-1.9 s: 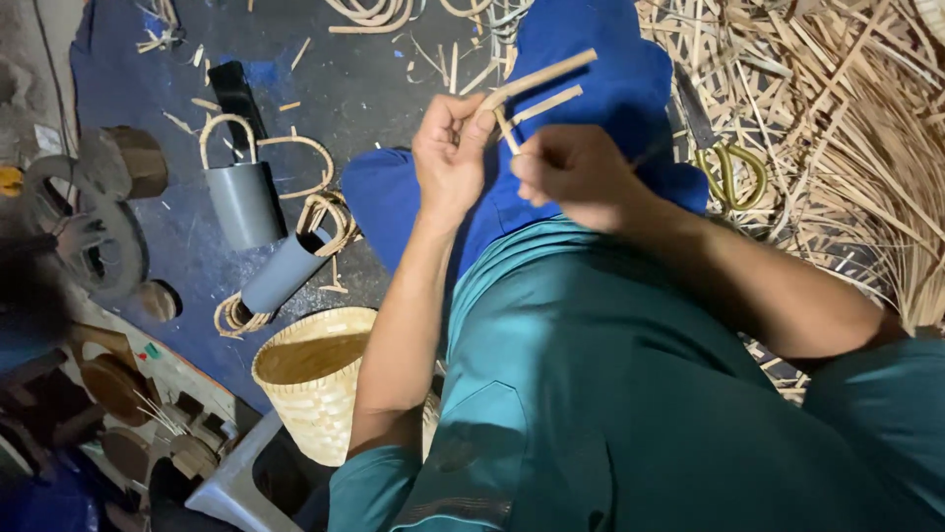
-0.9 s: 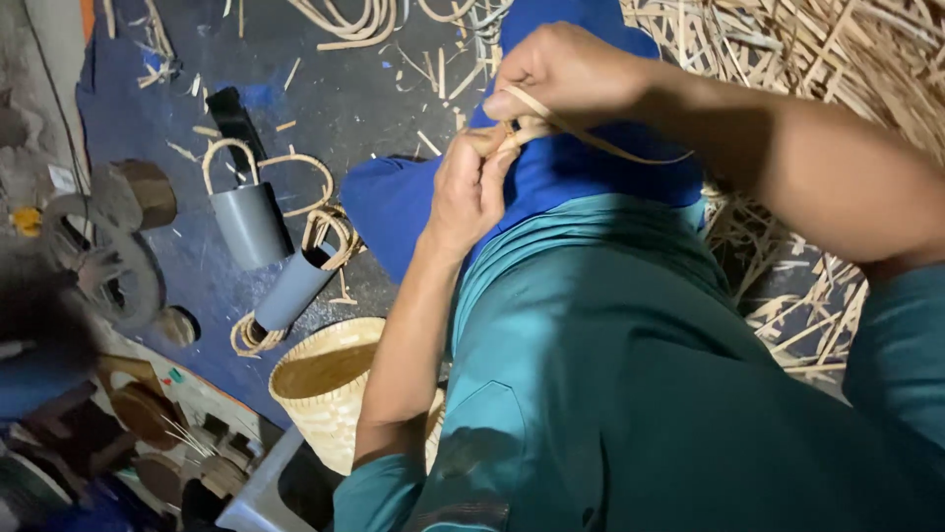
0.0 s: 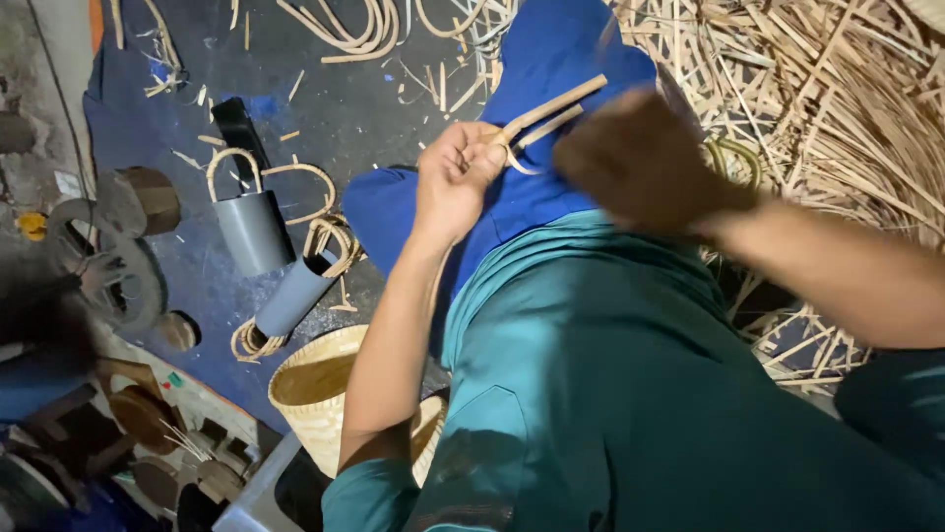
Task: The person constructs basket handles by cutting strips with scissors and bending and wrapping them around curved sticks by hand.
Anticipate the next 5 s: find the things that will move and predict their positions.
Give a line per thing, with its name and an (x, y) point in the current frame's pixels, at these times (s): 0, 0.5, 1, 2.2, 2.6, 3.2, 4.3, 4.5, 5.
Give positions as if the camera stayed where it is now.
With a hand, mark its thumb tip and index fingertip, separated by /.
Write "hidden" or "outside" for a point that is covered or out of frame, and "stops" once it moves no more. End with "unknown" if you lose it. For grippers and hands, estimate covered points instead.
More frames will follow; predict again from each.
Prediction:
U-shaped rattan handle stick: (508, 133) (513, 145) (529, 168) (539, 156) (526, 137) (517, 138) (548, 175) (557, 176) (525, 161)
thin flat binding strip: (523, 168) (538, 189) (563, 171) (584, 107) (579, 111) (540, 180) (582, 146) (586, 131) (577, 157)
left hand: (502, 150)/(503, 138) (508, 161)/(510, 151) (523, 182)/(513, 184) (523, 170)/(520, 157) (514, 153)/(515, 139) (506, 152)/(506, 136) (536, 180)/(530, 173) (544, 180)/(550, 164) (507, 175)/(511, 163)
right hand: (577, 155)/(575, 149) (552, 187)/(546, 175) (532, 161)/(524, 158) (535, 138)/(556, 151) (687, 8)/(698, 6) (559, 186)/(561, 184) (533, 146)/(542, 143) (563, 162)/(565, 157) (617, 108)/(622, 65)

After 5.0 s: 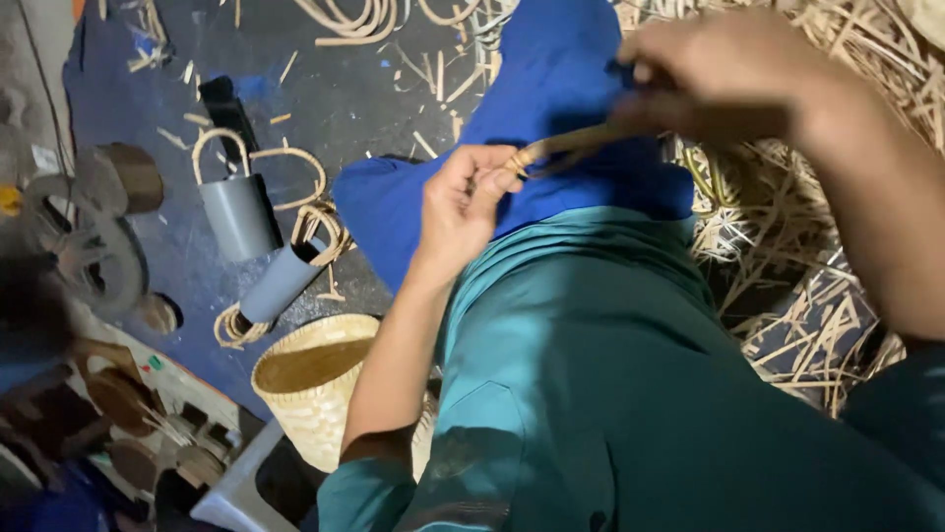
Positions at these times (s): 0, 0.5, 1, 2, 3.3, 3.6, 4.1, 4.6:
U-shaped rattan handle stick: (526, 155) (473, 157) (482, 165) (518, 188) (535, 177) (527, 163) (506, 147) (516, 154)
thin flat binding strip: (579, 152) (528, 182) (500, 197) (543, 182) (551, 140) (544, 125) (526, 222) (523, 232)
left hand: (507, 169)/(511, 157) (461, 169)/(460, 161) (473, 180)/(472, 171) (514, 206)/(518, 186) (522, 203)/(509, 177) (523, 178)/(512, 172) (493, 163)/(496, 145) (502, 169)/(506, 156)
right hand: (621, 103)/(628, 59) (527, 131)/(534, 125) (521, 207)/(514, 205) (503, 182)/(511, 172) (512, 151)/(520, 156) (508, 130)/(515, 125) (527, 218)/(519, 205) (520, 233)/(519, 222)

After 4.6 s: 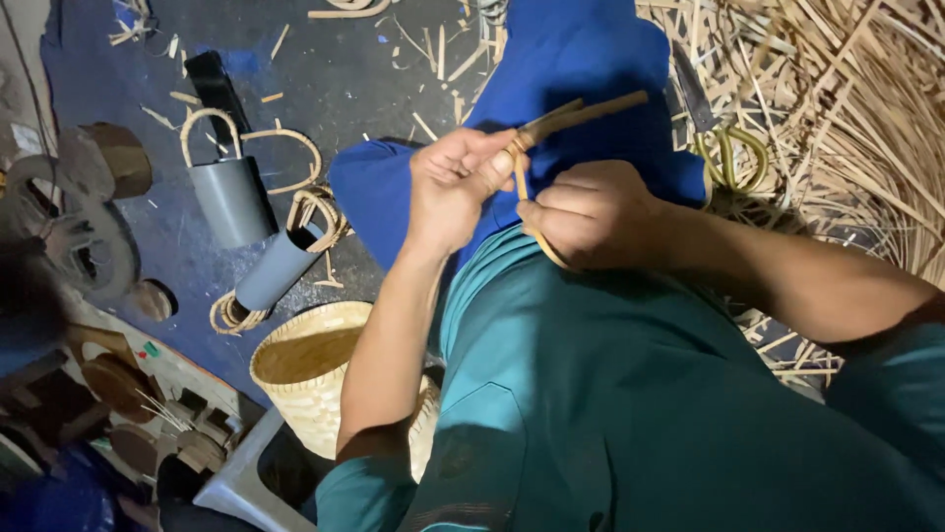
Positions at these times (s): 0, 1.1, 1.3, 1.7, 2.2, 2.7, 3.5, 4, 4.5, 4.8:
U-shaped rattan handle stick: (523, 140) (551, 195) (557, 201) (520, 182) (487, 187) (493, 220) (521, 189) (471, 152) (479, 160) (507, 182)
thin flat binding strip: (532, 225) (542, 151) (587, 141) (538, 118) (558, 222) (518, 239) (549, 161) (576, 179) (494, 178) (539, 186)
left hand: (508, 157)/(512, 142) (540, 203)/(526, 176) (541, 205)/(551, 187) (500, 191)/(501, 169) (472, 194)/(480, 192) (500, 214)/(504, 218) (503, 202)/(507, 182) (453, 164)/(464, 156) (472, 165)/(481, 152) (493, 189)/(505, 175)
right hand: (528, 226)/(527, 215) (533, 143)/(555, 162) (545, 170)/(595, 173) (504, 156)/(534, 166) (623, 97)/(616, 87) (501, 220)/(496, 212) (511, 178)/(535, 180) (650, 142)/(645, 135) (498, 196)/(484, 192) (504, 174)/(495, 180)

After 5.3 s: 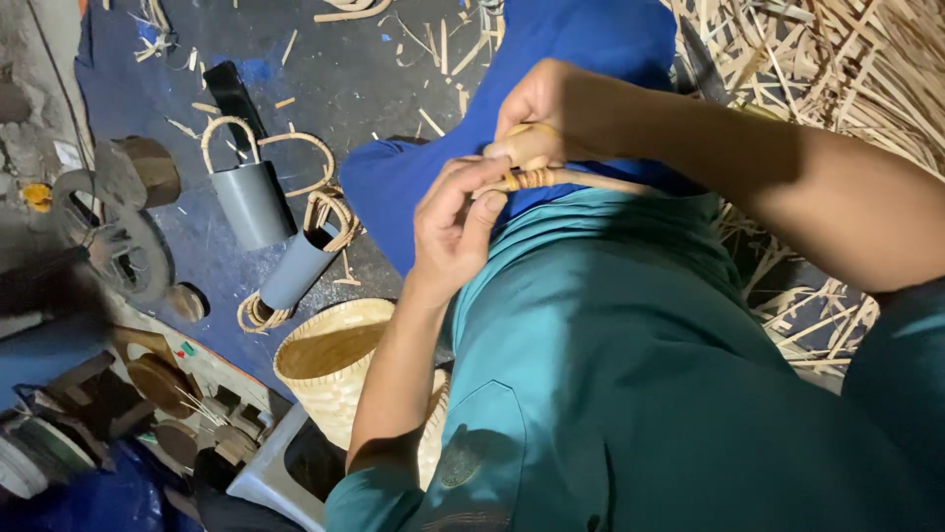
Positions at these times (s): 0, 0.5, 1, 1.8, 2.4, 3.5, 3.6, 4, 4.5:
U-shaped rattan handle stick: (520, 180) (477, 146) (493, 164) (521, 183) (505, 162) (499, 154) (497, 152) (505, 151) (508, 160)
thin flat binding strip: (534, 129) (548, 157) (500, 179) (511, 149) (541, 127) (534, 198) (517, 186) (516, 199) (536, 218)
left hand: (501, 192)/(500, 169) (461, 160)/(471, 150) (481, 172)/(492, 161) (522, 188)/(519, 185) (487, 170)/(486, 159) (484, 170)/(487, 161) (484, 168)/(490, 158) (492, 168)/(495, 159) (494, 171)/(499, 163)
right hand: (497, 158)/(510, 165) (651, 111)/(646, 99) (512, 194)/(495, 183) (514, 160)/(530, 159) (558, 110)/(562, 115) (526, 203)/(525, 184) (530, 196)/(531, 186) (515, 220)/(531, 228) (539, 212)/(521, 199)

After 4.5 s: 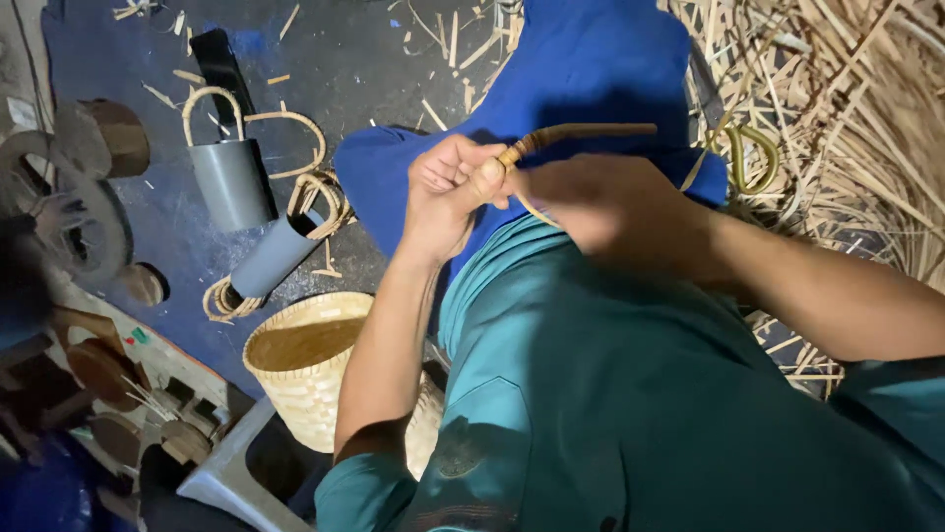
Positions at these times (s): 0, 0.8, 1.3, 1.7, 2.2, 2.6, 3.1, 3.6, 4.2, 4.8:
U-shaped rattan handle stick: (511, 155) (534, 182) (506, 152) (503, 135) (510, 155) (536, 172) (512, 141) (502, 137) (526, 172) (496, 139)
thin flat binding strip: (539, 214) (574, 151) (562, 103) (563, 230) (519, 168) (569, 134) (556, 79) (551, 217) (524, 144) (569, 125)
left hand: (497, 165)/(501, 157) (521, 194)/(509, 184) (489, 163)/(493, 154) (486, 153)/(494, 137) (500, 161)/(510, 144) (529, 189)/(526, 174) (495, 164)/(500, 150) (485, 165)/(491, 144) (524, 186)/(521, 176) (482, 156)/(485, 141)
right hand: (542, 208)/(525, 194) (512, 149)/(523, 160) (628, 75)/(615, 91) (639, 225)/(629, 226) (547, 202)/(541, 192) (519, 136)/(539, 149) (594, 80)/(612, 103) (618, 190)/(605, 177) (533, 151)/(532, 146) (623, 74)/(602, 94)

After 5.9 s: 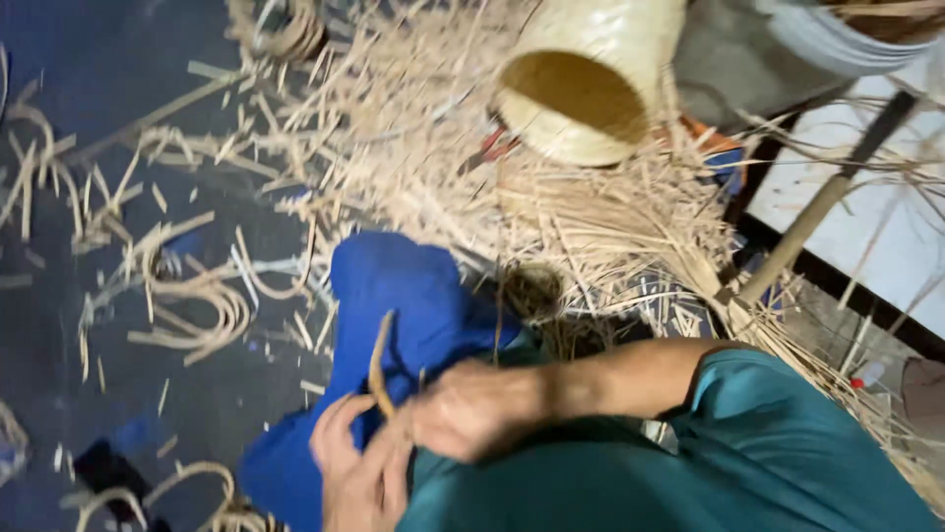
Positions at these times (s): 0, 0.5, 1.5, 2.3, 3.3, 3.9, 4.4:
U-shaped rattan handle stick: (387, 406) (358, 448) (356, 365) (286, 364) (270, 380) (273, 392) (264, 384)
thin flat binding strip: (422, 384) (476, 354) (342, 383) (323, 371) (301, 376) (327, 346) (304, 401)
left hand: (396, 437)/(401, 410) (339, 452)/(344, 432) (327, 393)/(332, 379) (268, 399)/(265, 386) (265, 403)/(259, 392) (263, 411)/(261, 397) (260, 406)/(256, 391)
right hand: (420, 434)/(413, 435) (374, 465)/(370, 455) (358, 356)/(351, 353) (356, 376)/(362, 388) (325, 371)/(312, 368) (333, 339)/(349, 348) (329, 409)/(312, 400)

